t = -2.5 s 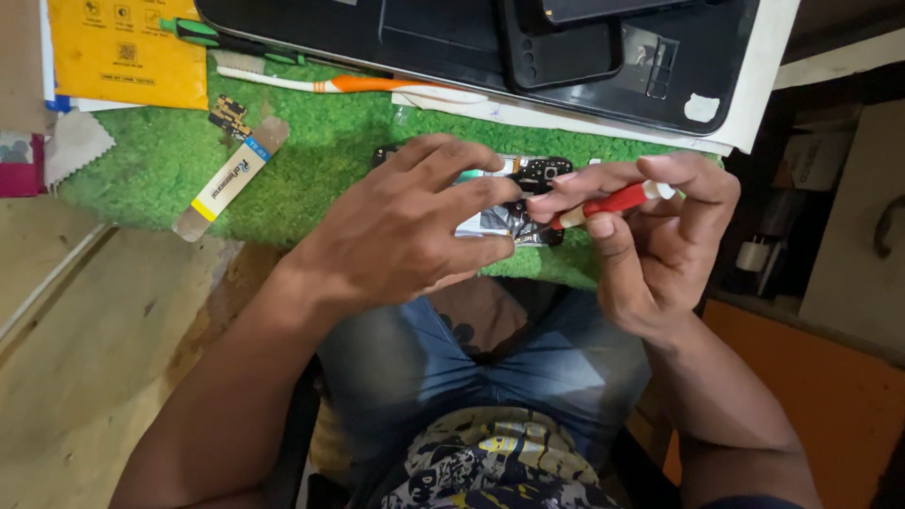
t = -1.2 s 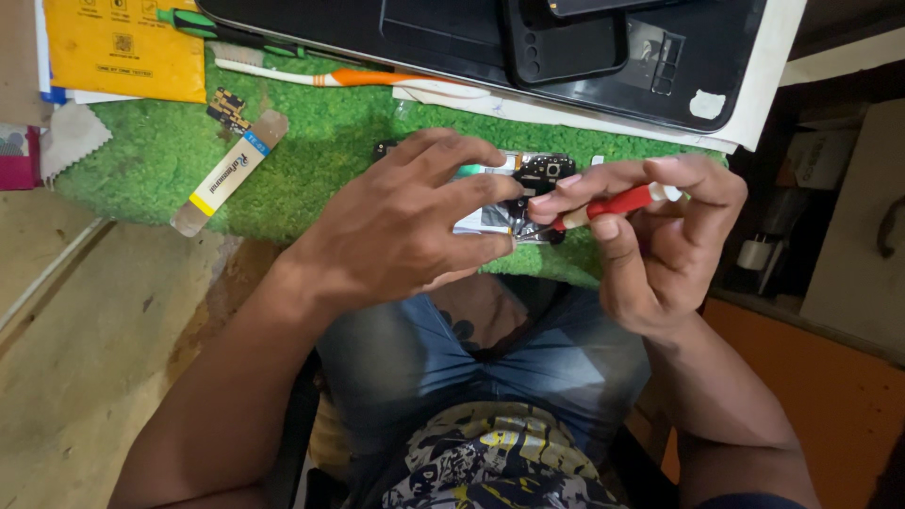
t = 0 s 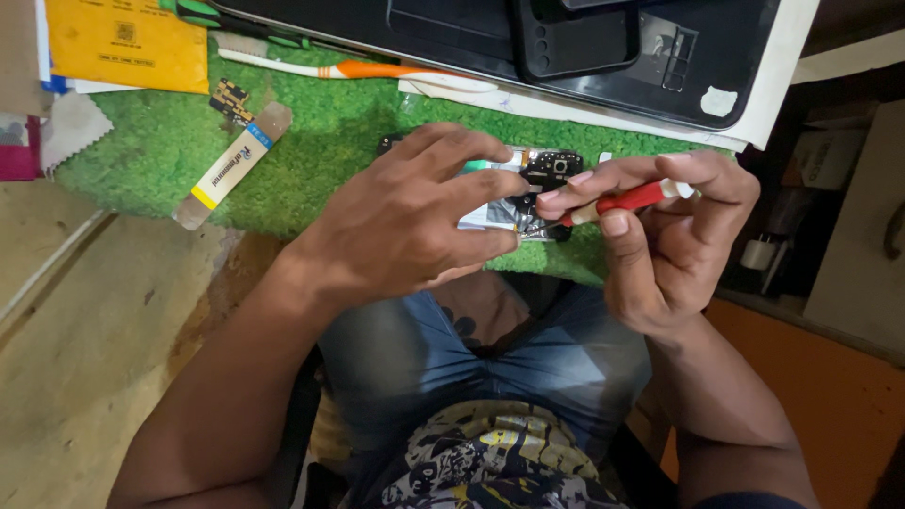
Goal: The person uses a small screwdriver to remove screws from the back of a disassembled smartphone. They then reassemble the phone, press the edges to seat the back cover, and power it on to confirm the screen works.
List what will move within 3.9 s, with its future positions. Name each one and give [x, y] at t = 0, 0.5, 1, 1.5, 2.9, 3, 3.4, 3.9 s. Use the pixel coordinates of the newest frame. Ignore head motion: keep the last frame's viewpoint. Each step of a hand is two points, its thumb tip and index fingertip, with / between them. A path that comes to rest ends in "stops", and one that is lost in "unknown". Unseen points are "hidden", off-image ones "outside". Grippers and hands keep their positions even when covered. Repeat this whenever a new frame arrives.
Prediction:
small red and white screwdriver: [617, 202] [618, 202] [621, 202] [625, 202] [578, 252] [574, 253] [572, 262] [548, 283]
opened smartphone with exposed internals: [484, 191] [485, 189] [488, 189] [490, 189] [488, 190] [488, 191] [481, 197] [464, 210]
left hand: [499, 252]/[506, 240] [498, 251]/[507, 239] [497, 253]/[514, 237] [507, 249]/[516, 237] [495, 262]/[507, 241] [497, 259]/[505, 240] [482, 262]/[501, 247] [464, 282]/[486, 264]
right hand: [611, 210]/[670, 161] [613, 208]/[672, 160] [612, 208]/[675, 160] [617, 209]/[680, 160] [590, 262]/[575, 232] [577, 261]/[586, 231] [565, 268]/[581, 247] [537, 299]/[553, 285]

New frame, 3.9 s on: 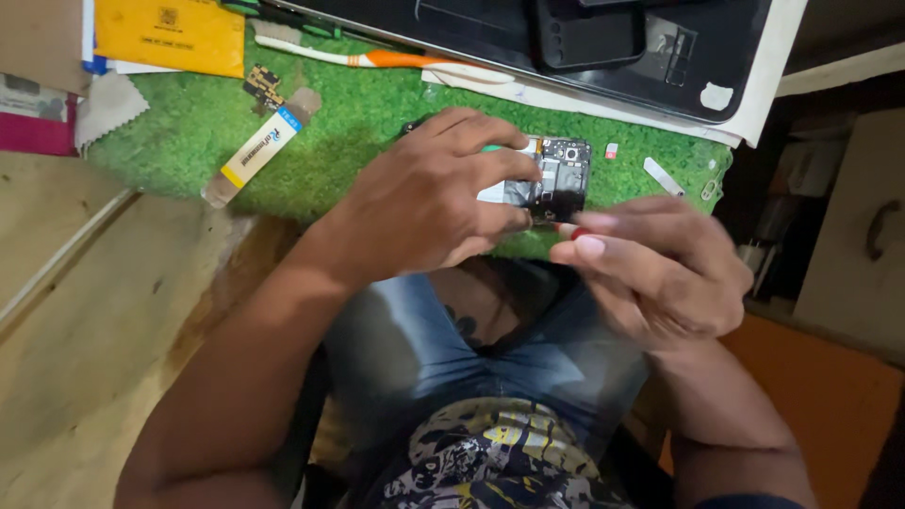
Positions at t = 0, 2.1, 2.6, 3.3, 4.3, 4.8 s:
small red and white screwdriver: [578, 233] hidden hidden [713, 135] [669, 155] [666, 165]
opened smartphone with exposed internals: [495, 175] [507, 175] stops
left hand: [493, 244]/[515, 226] [523, 242]/[536, 227] [515, 242]/[528, 230] [526, 241]/[543, 223] [515, 238]/[528, 204] [520, 233]/[536, 201]
right hand: [567, 251]/[585, 232] outside unknown

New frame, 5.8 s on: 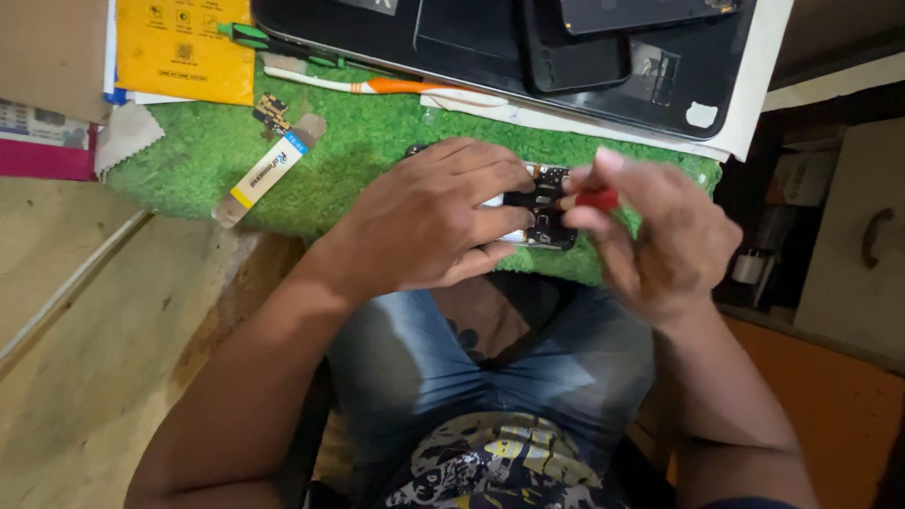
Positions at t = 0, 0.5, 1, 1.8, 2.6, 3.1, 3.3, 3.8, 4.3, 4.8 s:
small red and white screwdriver: [594, 201] [616, 179] [613, 178] [575, 209] [610, 220] hidden hidden hidden hidden [734, 174]
opened smartphone with exposed internals: [493, 198] [494, 198] [494, 197] [495, 197] [513, 209] [511, 223] stops
left hand: [512, 251]/[521, 219] [513, 250]/[521, 219] [513, 250]/[522, 219] [509, 252]/[523, 218] [527, 265]/[540, 230] [519, 282]/[537, 245] [520, 287]/[536, 252] [521, 286]/[536, 254] [522, 286]/[541, 248] [521, 277]/[553, 244]
right hand: [575, 209]/[608, 154] [612, 178]/[653, 111] [610, 179]/[647, 112] [560, 215]/[580, 177] [599, 216]/[618, 183] [579, 254]/[581, 231] [566, 250]/[579, 225] [575, 249]/[603, 225] [577, 239]/[606, 209] [709, 179]/[843, 115]

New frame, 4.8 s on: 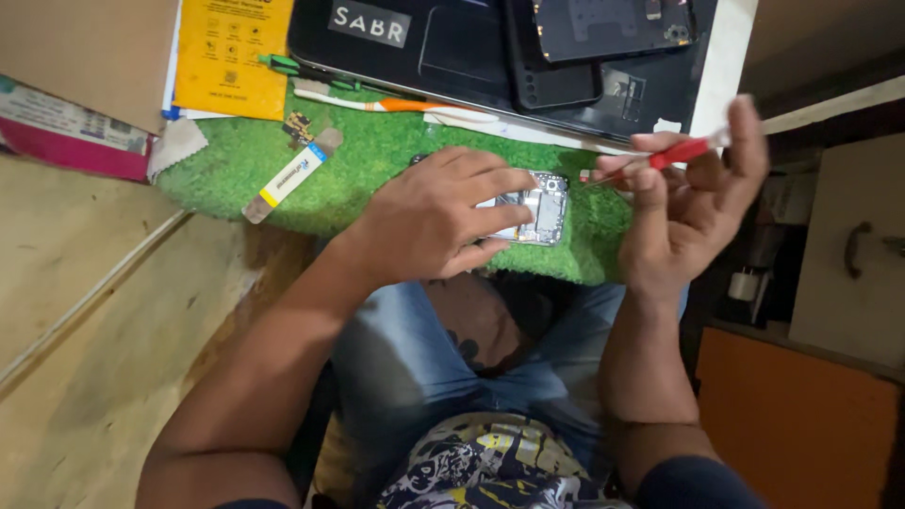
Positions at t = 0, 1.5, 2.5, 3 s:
small red and white screwdriver: [665, 157] [606, 193] [594, 185] [603, 194]
right hand: [646, 162]/[738, 108] [586, 193]/[621, 160] [588, 191]/[608, 170] [597, 185]/[619, 158]

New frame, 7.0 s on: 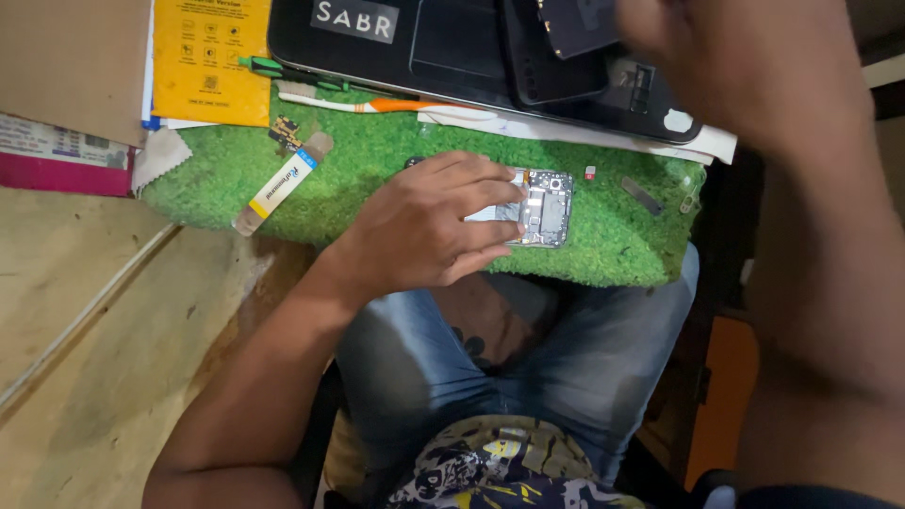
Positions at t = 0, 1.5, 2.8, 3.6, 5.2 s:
small red and white screwdriver: hidden [723, 175] [648, 214] [600, 234] [607, 239]
left hand: [508, 255]/[517, 234] [516, 260]/[553, 233] [520, 260]/[558, 232] [520, 260]/[557, 238] [521, 264]/[562, 238]

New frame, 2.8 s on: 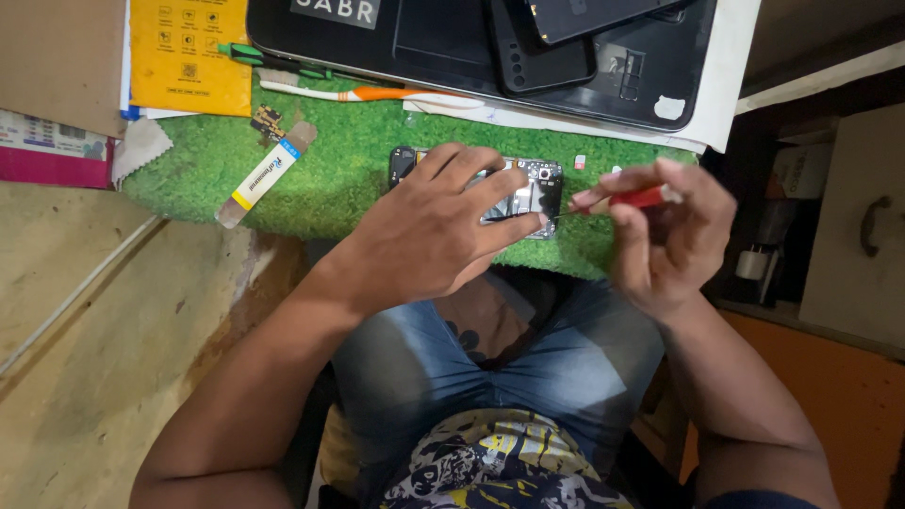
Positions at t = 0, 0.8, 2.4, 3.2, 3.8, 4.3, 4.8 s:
small red and white screwdriver: [631, 199] [580, 219] [588, 225] hidden hidden [655, 30] [587, 208]
dark blue phone back cover: [611, 6] [611, 6] [611, 6] [611, 6] outside outside outside
left hand: [502, 249]/[541, 219] [502, 249]/[539, 226] [503, 253]/[545, 226] [499, 255]/[542, 224] [503, 245]/[539, 221] [500, 250]/[540, 227] [500, 270]/[536, 252]
right hand: [618, 200]/[660, 159] [573, 228]/[589, 209] [571, 233]/[595, 200] unknown

